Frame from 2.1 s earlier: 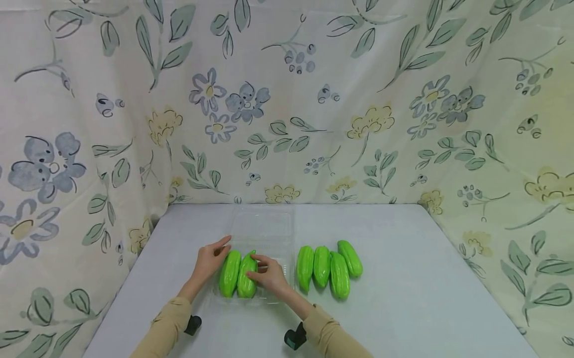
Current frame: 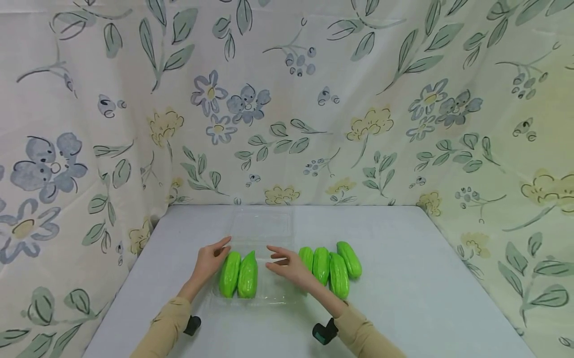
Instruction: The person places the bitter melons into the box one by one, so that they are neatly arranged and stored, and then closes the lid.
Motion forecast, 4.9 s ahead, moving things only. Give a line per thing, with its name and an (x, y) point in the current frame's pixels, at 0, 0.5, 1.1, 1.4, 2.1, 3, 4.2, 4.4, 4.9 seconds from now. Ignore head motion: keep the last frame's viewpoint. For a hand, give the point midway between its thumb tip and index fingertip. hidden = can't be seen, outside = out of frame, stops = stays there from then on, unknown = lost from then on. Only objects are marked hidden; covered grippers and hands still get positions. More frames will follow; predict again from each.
right hand: (266, 257) (284, 249) (307, 239) (324, 232) (345, 227) (349, 245) (347, 252) stops

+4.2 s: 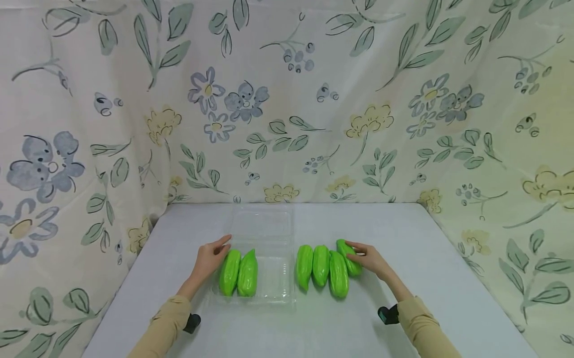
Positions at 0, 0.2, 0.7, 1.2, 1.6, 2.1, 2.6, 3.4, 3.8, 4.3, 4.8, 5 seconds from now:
green bitter melon: (349, 258) (349, 257) (349, 258) (348, 258) (348, 258) (350, 254) (352, 248) (344, 247) (337, 247) (322, 251) (312, 253) (307, 255)
right hand: (347, 250) (347, 250) (345, 250) (347, 251) (347, 251) (350, 246) (353, 240) (346, 239) (339, 238) (325, 241) (315, 243) (309, 245)

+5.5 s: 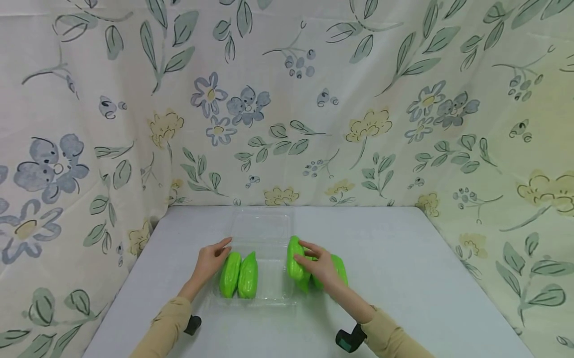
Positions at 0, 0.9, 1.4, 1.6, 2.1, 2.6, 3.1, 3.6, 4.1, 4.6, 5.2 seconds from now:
green bitter melon: (295, 259) (274, 265) (268, 269) (267, 271) (267, 275) stops
right hand: (296, 251) (275, 257) (270, 263) (268, 264) (264, 269) (264, 271) (263, 271) (263, 270) (262, 272) (264, 270) (265, 264)

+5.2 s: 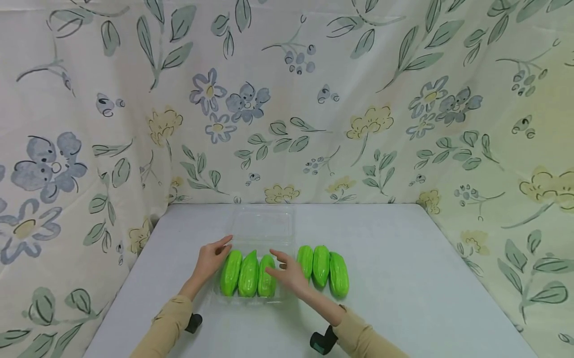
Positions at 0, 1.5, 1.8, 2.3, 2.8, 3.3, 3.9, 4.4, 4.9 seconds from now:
right hand: (266, 262) (308, 249) (319, 247) (336, 244) (339, 253) (337, 262) stops

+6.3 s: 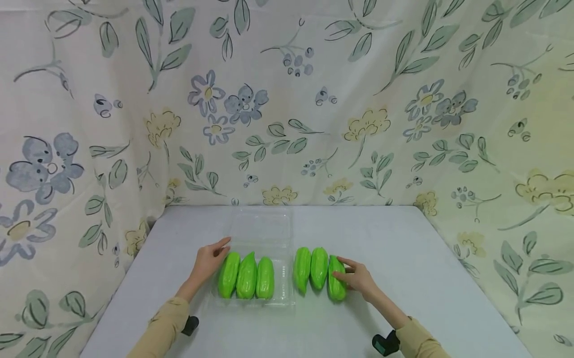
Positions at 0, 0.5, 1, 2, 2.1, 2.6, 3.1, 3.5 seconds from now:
green bitter melon: (336, 277) (339, 273) (341, 260) (331, 253) (330, 253) (318, 259) (304, 261) (296, 264)
right hand: (336, 269) (340, 262) (342, 250) (333, 243) (332, 242) (319, 249) (306, 250) (297, 253)

